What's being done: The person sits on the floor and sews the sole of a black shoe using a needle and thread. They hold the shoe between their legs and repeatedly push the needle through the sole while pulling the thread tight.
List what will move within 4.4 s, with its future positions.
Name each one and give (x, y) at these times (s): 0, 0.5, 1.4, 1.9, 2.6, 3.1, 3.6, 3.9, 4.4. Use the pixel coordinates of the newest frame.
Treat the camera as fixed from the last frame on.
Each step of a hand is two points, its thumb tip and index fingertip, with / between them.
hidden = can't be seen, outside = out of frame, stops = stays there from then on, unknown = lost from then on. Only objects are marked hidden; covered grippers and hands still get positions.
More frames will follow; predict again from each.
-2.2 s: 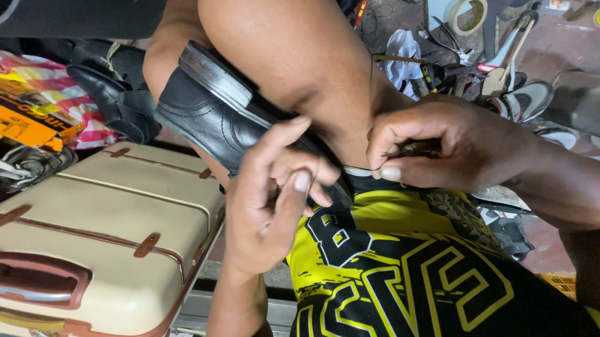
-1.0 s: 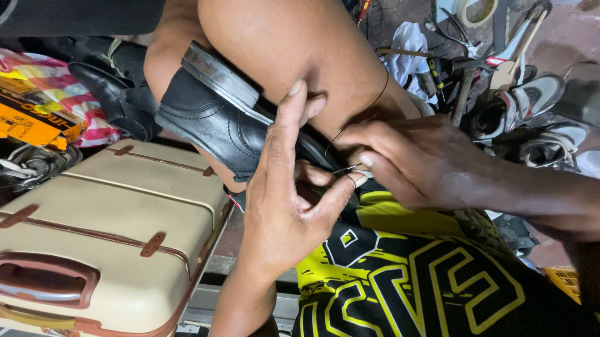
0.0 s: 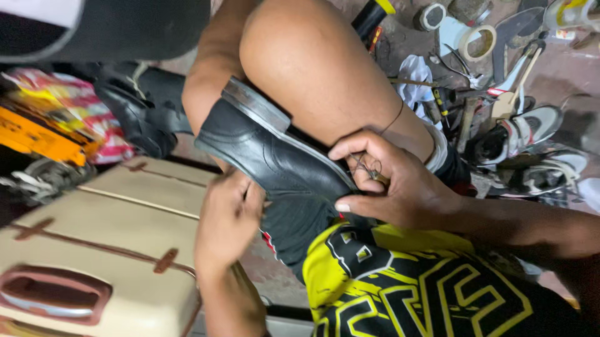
black leather dress shoe: (277, 154) (271, 145) (269, 153) (264, 151) (266, 157) (271, 160) (267, 147) (264, 164) (267, 193)
wooden-handled sewing awl: (375, 174) (368, 168) (385, 168) (361, 162) (376, 117) (363, 128) (362, 122) (398, 168) (371, 182)
black sewing thread: (394, 117) (397, 116) (391, 116) (381, 110) (378, 96) (392, 106) (384, 91) (348, 163) (379, 113)
left hand: (256, 178)/(260, 180) (185, 184)/(170, 204) (257, 185)/(269, 172) (240, 179)/(236, 186) (271, 184)/(273, 167) (275, 205)/(273, 183) (257, 195)/(259, 156) (299, 195)/(287, 170) (286, 240)/(271, 202)
right hand: (344, 208)/(335, 158) (332, 198)/(329, 153) (367, 206)/(348, 130) (359, 186)/(353, 159) (368, 137)/(376, 159) (334, 152)/(356, 162) (341, 138)/(350, 154) (389, 138)/(368, 153) (389, 218)/(365, 215)

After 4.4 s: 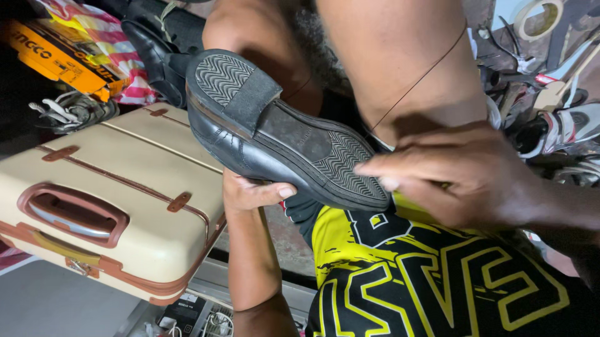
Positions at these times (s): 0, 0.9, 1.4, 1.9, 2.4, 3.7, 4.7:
black leather dress shoe: (277, 140) (274, 118) (280, 89) (283, 87) (283, 85) (303, 73) (353, 75)
wooden-handled sewing awl: (386, 128) (346, 152) (357, 109) hidden hidden (425, 83) (438, 101)
black sewing thread: (417, 82) (417, 82) (417, 82) (417, 82) (417, 82) (373, 90) (424, 80)
left hand: (290, 191)/(279, 151) (309, 160)/(303, 133) (333, 129)/(314, 103) (340, 127)/(319, 101) (340, 127)/(322, 105) (278, 91)/(283, 80) (280, 118)/(277, 112)
right hand: (397, 173)/(373, 168) (380, 151)/(347, 144) (383, 109)/(356, 102) (389, 108)/(360, 103) (394, 114)/(367, 101) (398, 99)/(381, 99) (452, 102)/(433, 94)

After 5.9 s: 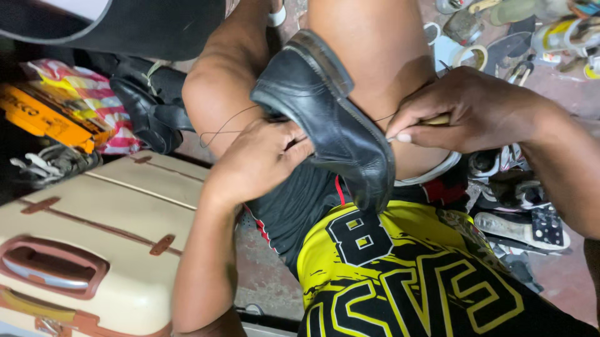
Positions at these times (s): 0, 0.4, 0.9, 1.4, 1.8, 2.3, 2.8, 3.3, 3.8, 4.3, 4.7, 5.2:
black leather dress shoe: (328, 122) (320, 122) (301, 128) (292, 130) (289, 133) (283, 134) (282, 136) (267, 104) (278, 108) (272, 123) (271, 126) (267, 116)
wooden-handled sewing awl: (429, 122) (417, 121) (392, 129) (353, 137) (348, 143) (354, 135) (359, 129) (373, 127) (335, 153) (378, 158) (375, 157) (372, 156)
black sewing thread: (230, 124) (378, 113) (354, 114) (372, 94) (367, 95) (365, 89) (365, 93) (359, 77) (379, 69) (385, 80) (353, 123) (361, 93)
left hand: (310, 145)/(305, 141) (251, 137)/(255, 149) (286, 139)/(296, 128) (287, 155)/(297, 141) (296, 157)/(299, 142) (301, 152)/(300, 138) (285, 153)/(288, 139) (344, 146)/(334, 124) (298, 150)/(291, 134) (335, 183)/(324, 121) (352, 189)/(309, 105) (351, 175)/(297, 86)
right hand: (408, 137)/(393, 135) (399, 137)/(382, 134) (375, 138)/(362, 132) (365, 140)/(354, 136) (365, 146)/(347, 138) (367, 144)/(348, 128) (393, 133)/(408, 114) (382, 136)/(407, 113) (343, 152)/(333, 136) (370, 178)/(372, 178) (375, 110)/(380, 102) (387, 146)/(365, 127)

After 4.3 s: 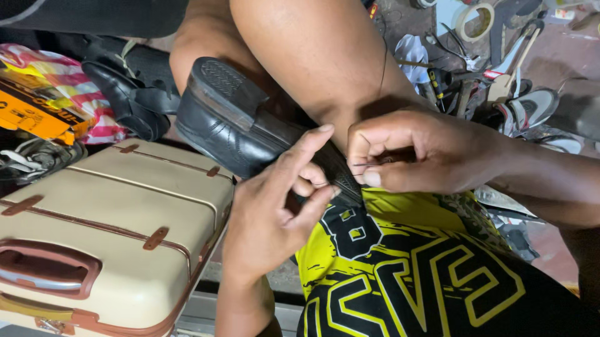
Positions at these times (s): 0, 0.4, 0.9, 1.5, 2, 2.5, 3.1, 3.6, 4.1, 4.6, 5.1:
black leather dress shoe: (255, 131) (254, 134) (248, 126) (257, 128) (254, 127) (260, 129) (264, 143) (268, 135) (264, 136) (257, 135) (244, 160)
wooden-handled sewing awl: (375, 163) (372, 158) (369, 154) (356, 152) (351, 148) (353, 142) (367, 144) (396, 94) (327, 103) (330, 140) (332, 169)
black sewing thread: (382, 80) (347, 129) (354, 87) (345, 65) (346, 63) (318, 77) (332, 70) (330, 110) (312, 31) (322, 59) (378, 139)
left hand: (329, 193)/(314, 128) (348, 198)/(296, 111) (346, 186)/(280, 90) (236, 165)/(243, 158) (204, 168)/(193, 190) (229, 155)/(230, 151) (258, 169)/(265, 151) (258, 172)/(265, 157) (276, 175)/(277, 152) (268, 190)/(271, 162) (204, 156)/(223, 139)
right hand: (367, 186)/(369, 185) (372, 108)/(377, 99) (385, 143)/(361, 122) (332, 193)/(314, 139) (316, 184)/(310, 136) (325, 181)/(317, 131) (363, 186)/(330, 111) (359, 114)/(371, 119) (309, 122)/(328, 136) (328, 108)/(340, 130) (331, 174)/(319, 161)

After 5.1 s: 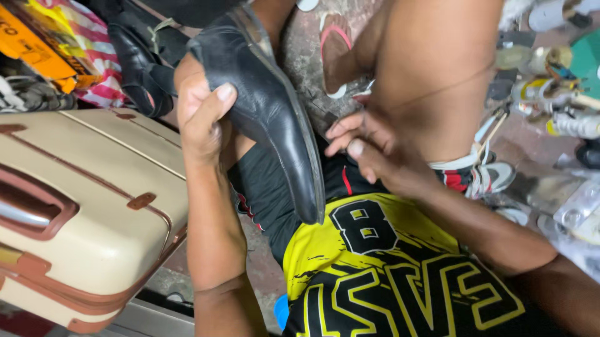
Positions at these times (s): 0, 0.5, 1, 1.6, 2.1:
black leather dress shoe: (267, 112) (278, 118) (285, 121) (290, 110) (257, 108)
wooden-handled sewing awl: (356, 138) (347, 166) (348, 173) (350, 163) (354, 161)
black sewing thread: (441, 89) (468, 104) (468, 104) hidden hidden
left hand: (229, 95)/(250, 85) (248, 70)/(256, 84) (275, 70)/(268, 84) (274, 73)/(261, 86) (265, 142)/(259, 137)
right hand: (351, 145)/(338, 134) (329, 167)/(316, 149) (336, 140)/(303, 155) (341, 138)/(317, 141) (337, 181)/(316, 133)

